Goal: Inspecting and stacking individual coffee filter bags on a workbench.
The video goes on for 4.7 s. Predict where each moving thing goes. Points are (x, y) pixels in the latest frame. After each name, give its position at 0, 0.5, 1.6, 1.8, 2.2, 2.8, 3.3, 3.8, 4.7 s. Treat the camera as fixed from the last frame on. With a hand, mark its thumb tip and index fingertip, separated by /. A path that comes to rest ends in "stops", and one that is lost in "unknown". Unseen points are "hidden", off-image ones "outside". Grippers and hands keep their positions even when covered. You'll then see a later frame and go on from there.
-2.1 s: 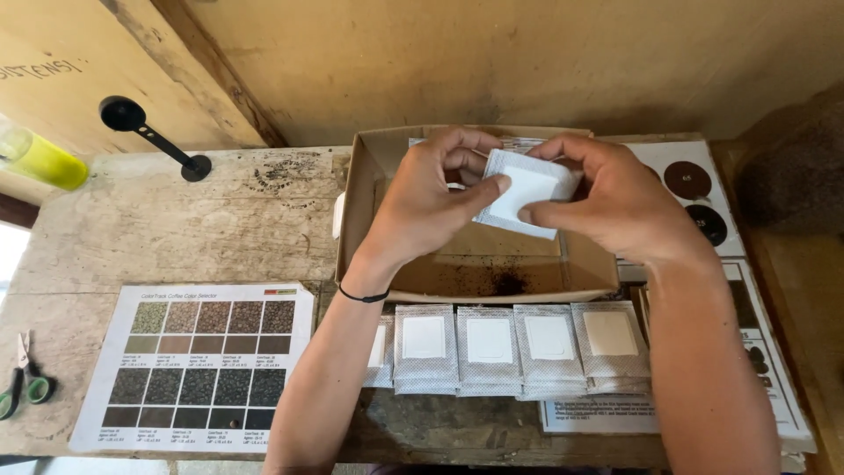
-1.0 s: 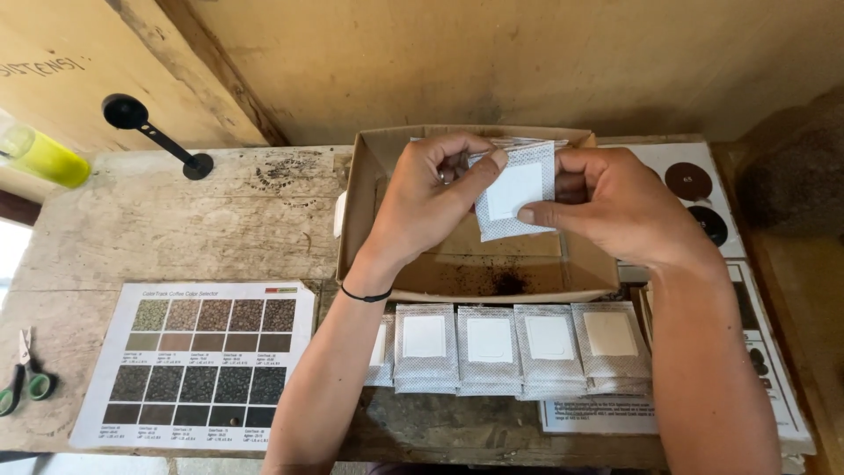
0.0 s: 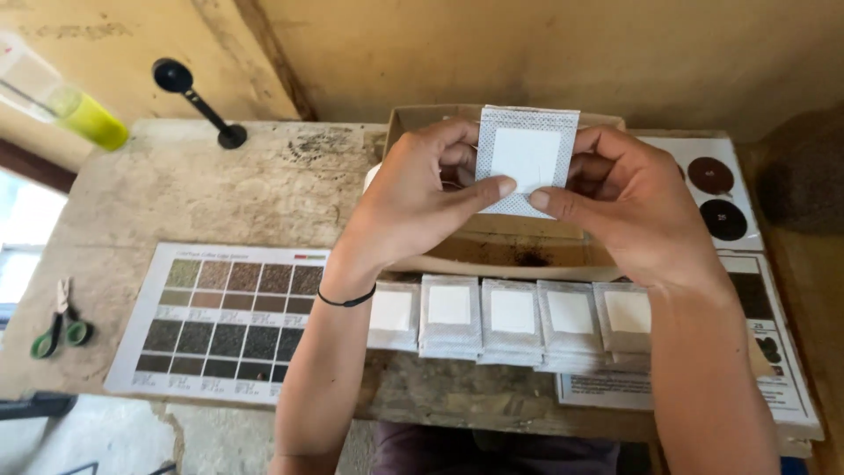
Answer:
white coffee filter bag: (525, 161) (403, 270) (383, 310) (383, 310) (380, 310) (406, 305) stops
white coffee filter bag: hidden (463, 156) (463, 156) (463, 156) (463, 156) (471, 150) (476, 152) (524, 131) (569, 153)
left hand: (514, 185)/(507, 152) (368, 282)/(371, 274) (358, 319)/(353, 294) (363, 323)/(355, 298) (366, 321)/(360, 300) (463, 159)/(454, 146) (464, 161)/(460, 160) (520, 143)/(513, 138) (549, 130)/(549, 113)
right hand: (532, 201)/(535, 155) (418, 288)/(441, 261) (405, 354)/(392, 343) (407, 354)/(391, 343) (395, 356)/(387, 340) (537, 223)/(523, 192) (566, 185)/(557, 165) (583, 163)/(576, 151) (599, 162)/(578, 148)

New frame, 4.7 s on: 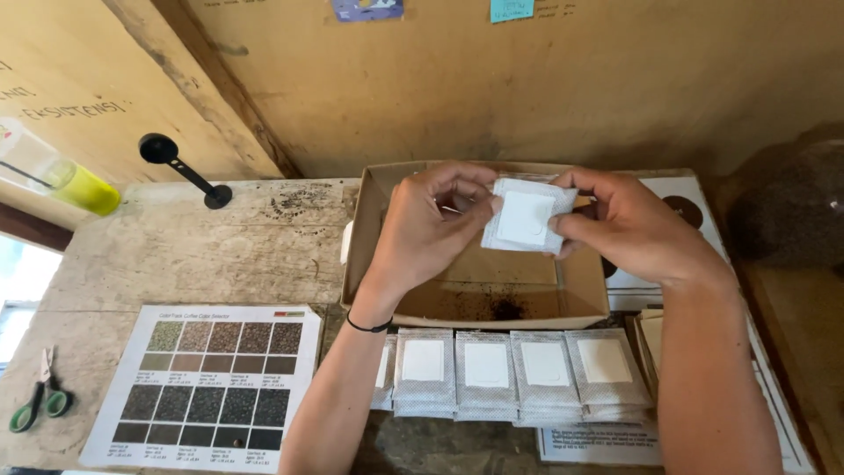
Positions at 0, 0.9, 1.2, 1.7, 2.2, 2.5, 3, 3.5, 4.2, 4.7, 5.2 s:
white coffee filter bag: (526, 216) (514, 241) (513, 245) (508, 241) (513, 239) (512, 239) (511, 235) (509, 225) (500, 253) (505, 248) (507, 226)
left hand: (499, 202)/(498, 184) (510, 218)/(507, 223) (510, 214)/(508, 224) (501, 202)/(496, 229) (497, 208)/(504, 216) (498, 208)/(505, 219) (496, 211)/(499, 222) (487, 237)/(485, 233) (493, 228)/(497, 229) (492, 222)/(494, 232) (495, 234)/(453, 239)
right hand: (553, 225)/(533, 211) (526, 216)/(518, 199) (522, 221)/(519, 203) (523, 213)/(517, 199) (527, 200)/(522, 212) (512, 209)/(514, 216) (516, 204)/(515, 210) (502, 221)/(516, 220) (513, 236)/(519, 238) (519, 225)/(524, 239) (513, 231)/(536, 244)

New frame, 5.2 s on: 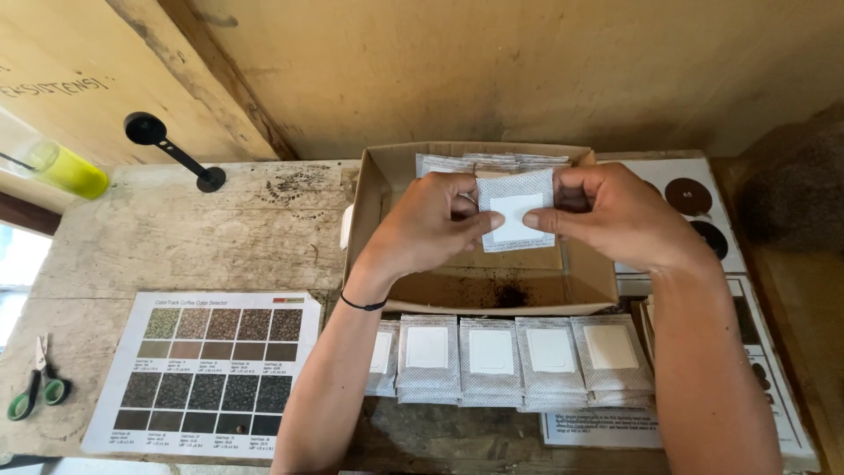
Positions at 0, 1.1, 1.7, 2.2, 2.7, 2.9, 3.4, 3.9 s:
white coffee filter bag: (516, 211) (518, 222) (515, 223) (511, 208) (503, 205) (502, 203) (504, 196) (503, 189)
left hand: (503, 219)/(460, 225) (502, 192)/(501, 212) (502, 197)/(500, 212) (493, 203)/(498, 191) (496, 207)/(493, 201) (495, 204)/(491, 199) (494, 198)/(493, 186) (493, 193)/(491, 184)
right hand: (521, 216)/(545, 229) (530, 196)/(538, 215) (518, 203)/(544, 223) (511, 218)/(530, 212) (529, 216)/(524, 193) (529, 213)/(527, 191) (518, 231)/(512, 191) (513, 244)/(501, 184)

